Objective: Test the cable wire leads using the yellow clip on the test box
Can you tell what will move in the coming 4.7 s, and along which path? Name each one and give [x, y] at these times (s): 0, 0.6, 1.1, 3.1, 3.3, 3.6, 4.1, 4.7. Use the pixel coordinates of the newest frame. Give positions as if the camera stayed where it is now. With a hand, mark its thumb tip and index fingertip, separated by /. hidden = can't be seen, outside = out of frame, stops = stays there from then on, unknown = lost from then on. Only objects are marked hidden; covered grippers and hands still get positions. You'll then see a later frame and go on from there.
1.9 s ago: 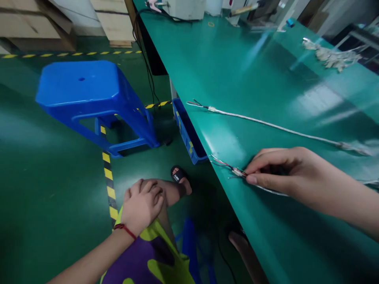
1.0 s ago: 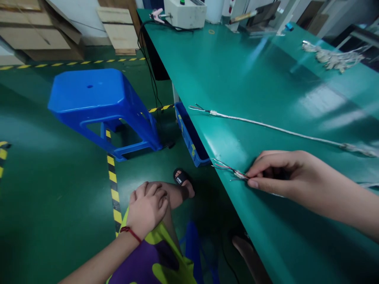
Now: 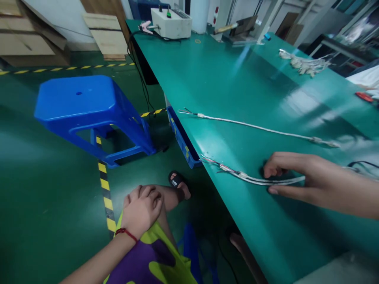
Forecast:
right hand: [271, 190]/[268, 180] [271, 187]/[272, 184] [276, 182]/[271, 180] unknown

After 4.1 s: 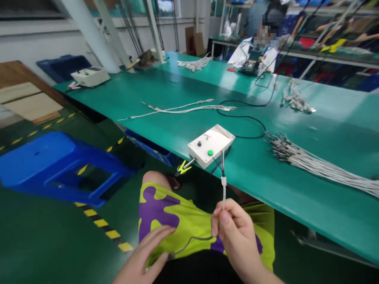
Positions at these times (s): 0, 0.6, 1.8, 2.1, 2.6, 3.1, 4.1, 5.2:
white cable with stripped colored wire leads: [217, 234] [209, 212] [208, 189] [208, 188] [208, 192] [193, 196] [181, 222] [158, 184]
left hand: [164, 253]/[171, 234] [209, 181]/[219, 188] [206, 182]/[219, 195] [208, 184]/[217, 191] [206, 197]/[208, 196] [187, 198]/[189, 197] [166, 207]/[164, 210] [166, 177]/[166, 178]
right hand: [220, 211]/[214, 216] [203, 231]/[205, 238] [213, 186]/[215, 185] [213, 182]/[215, 184] [214, 184]/[214, 189] [201, 186]/[201, 194] [191, 164]/[185, 156] [184, 161]/[183, 160]

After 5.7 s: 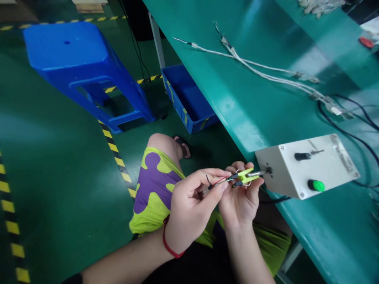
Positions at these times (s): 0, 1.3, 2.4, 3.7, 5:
white cable with stripped colored wire leads: [210, 187] [210, 189] [211, 213] [213, 217] [203, 197]
left hand: [224, 183]/[223, 188] [218, 187]/[220, 190] [222, 213]/[221, 218] [224, 222]/[229, 219] [219, 194]/[223, 195]
right hand: [262, 177]/[251, 166] [246, 202]/[248, 191] [247, 220]/[248, 210] [250, 196]/[235, 192] [260, 179]/[247, 169]

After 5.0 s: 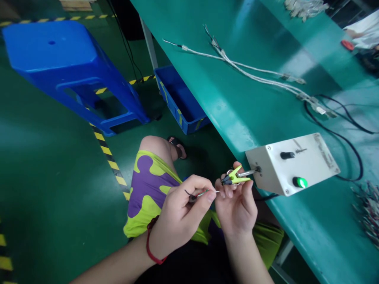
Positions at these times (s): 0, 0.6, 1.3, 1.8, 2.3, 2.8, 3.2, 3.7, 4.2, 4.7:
white cable with stripped colored wire leads: [194, 198] [198, 188] [202, 188] [202, 187] [200, 191] [200, 192] [198, 196] [214, 215] [217, 217] [220, 221]
left hand: [210, 194]/[214, 195] [215, 184]/[215, 190] [218, 185]/[219, 187] [214, 187]/[215, 186] [213, 189]/[213, 191] [213, 189]/[212, 194] [212, 195]/[209, 198] [226, 216]/[229, 216] [227, 219]/[232, 219] [231, 223]/[236, 223]

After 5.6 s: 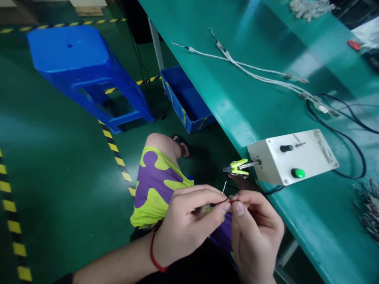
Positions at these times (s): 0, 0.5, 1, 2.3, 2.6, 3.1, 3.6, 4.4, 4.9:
white cable with stripped colored wire leads: [213, 205] [204, 195] [198, 177] [202, 173] [202, 174] [203, 175] [201, 177] [198, 179] [210, 197]
left hand: [227, 206]/[230, 211] [218, 192]/[220, 192] [210, 174]/[212, 171] [214, 171]/[217, 172] [214, 172]/[217, 173] [215, 174]/[216, 174] [212, 176]/[214, 174] [210, 176]/[212, 176] [222, 198]/[226, 198]
right hand: [234, 204]/[237, 199] [232, 190]/[230, 192] [248, 171]/[237, 157] [249, 167]/[238, 163] [248, 167]/[238, 163] [244, 187]/[240, 179] unknown

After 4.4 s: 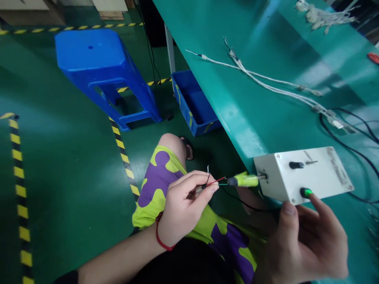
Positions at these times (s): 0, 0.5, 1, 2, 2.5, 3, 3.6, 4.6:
white cable with stripped colored wire leads: [201, 189] [212, 209] [222, 231] [211, 224] [200, 191] [202, 186] [206, 187] [206, 189]
left hand: [214, 187]/[215, 186] [225, 212]/[229, 213] [230, 232]/[244, 236] [229, 223]/[236, 224] [213, 190]/[217, 189] [215, 186]/[219, 183] [219, 186]/[221, 185] [221, 189]/[224, 189]
right hand: [284, 198]/[319, 195] [233, 222]/[236, 210] [243, 229]/[244, 228] [238, 226]/[242, 223] [251, 188]/[241, 190] [256, 184]/[245, 168] [252, 181]/[246, 172] [261, 216]/[283, 210]

